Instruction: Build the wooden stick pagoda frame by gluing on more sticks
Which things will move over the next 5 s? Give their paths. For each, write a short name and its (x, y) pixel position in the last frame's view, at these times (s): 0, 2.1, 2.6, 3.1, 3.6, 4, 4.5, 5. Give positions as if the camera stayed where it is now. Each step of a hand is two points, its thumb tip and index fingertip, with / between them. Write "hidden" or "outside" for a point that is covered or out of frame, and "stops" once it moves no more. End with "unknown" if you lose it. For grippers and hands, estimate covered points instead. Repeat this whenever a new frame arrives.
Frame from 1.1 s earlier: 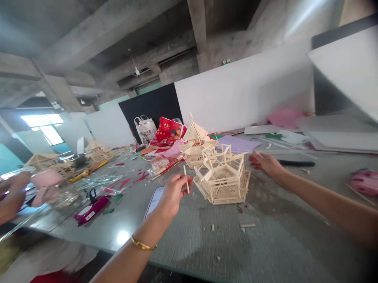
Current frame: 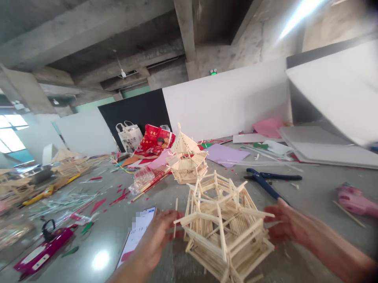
short wooden stick: (175, 218) (169, 174) (175, 171) (174, 156) (174, 156) (174, 158) stops
unfinished hexagonal stick pagoda frame: (223, 230) (218, 201) stops
left hand: (179, 209)/(178, 213) (178, 179)/(177, 180) (180, 175)/(179, 181) (181, 161)/(179, 167) (181, 161)/(178, 166) (181, 163)/(179, 169) stops
right hand: (280, 202)/(266, 215) (212, 163)/(216, 165) (199, 167)/(199, 170) (199, 150)/(200, 154) (199, 150)/(200, 154) (199, 151)/(201, 155) stops

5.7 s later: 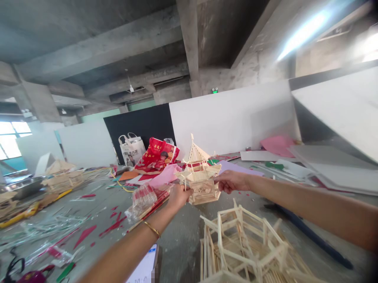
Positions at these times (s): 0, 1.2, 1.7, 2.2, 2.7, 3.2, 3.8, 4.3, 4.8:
short wooden stick: (185, 184) (188, 192) (243, 231) (249, 230) (248, 230) (246, 231) (231, 213) (246, 231) (246, 235)
roofed wooden pagoda model: (198, 174) (206, 169) stops
left hand: (193, 189)/(190, 198) (194, 189)/(197, 196) (248, 225)/(242, 232) (254, 226)/(250, 233) (252, 226)/(247, 233) (252, 227)/(244, 234) (238, 209)/(229, 216) (253, 227)/(245, 232) (254, 232)/(244, 237)
right hand: (212, 180)/(215, 185) (255, 169)/(248, 170) (249, 183)/(252, 194) (246, 185)/(258, 198) (246, 185)/(252, 195) (246, 185)/(248, 194) (248, 184)/(253, 194) (248, 187)/(254, 198) (248, 187)/(252, 198)

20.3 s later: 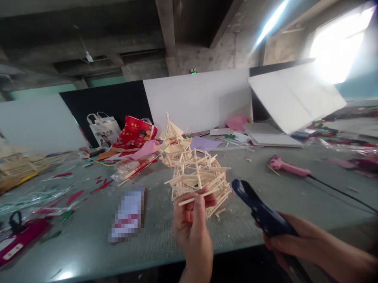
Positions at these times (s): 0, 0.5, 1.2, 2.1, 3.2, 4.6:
short wooden stick: (198, 197) (200, 209) (204, 207) (204, 208) (213, 203) (232, 133)
dark blue cutting pliers: (266, 217) (257, 215) (244, 213) (243, 208) (250, 202) (272, 141)
left hand: (199, 198)/(196, 197) (202, 210)/(199, 209) (207, 208)/(204, 205) (207, 210)/(204, 207) (216, 208)/(211, 201) (227, 140)/(227, 144)

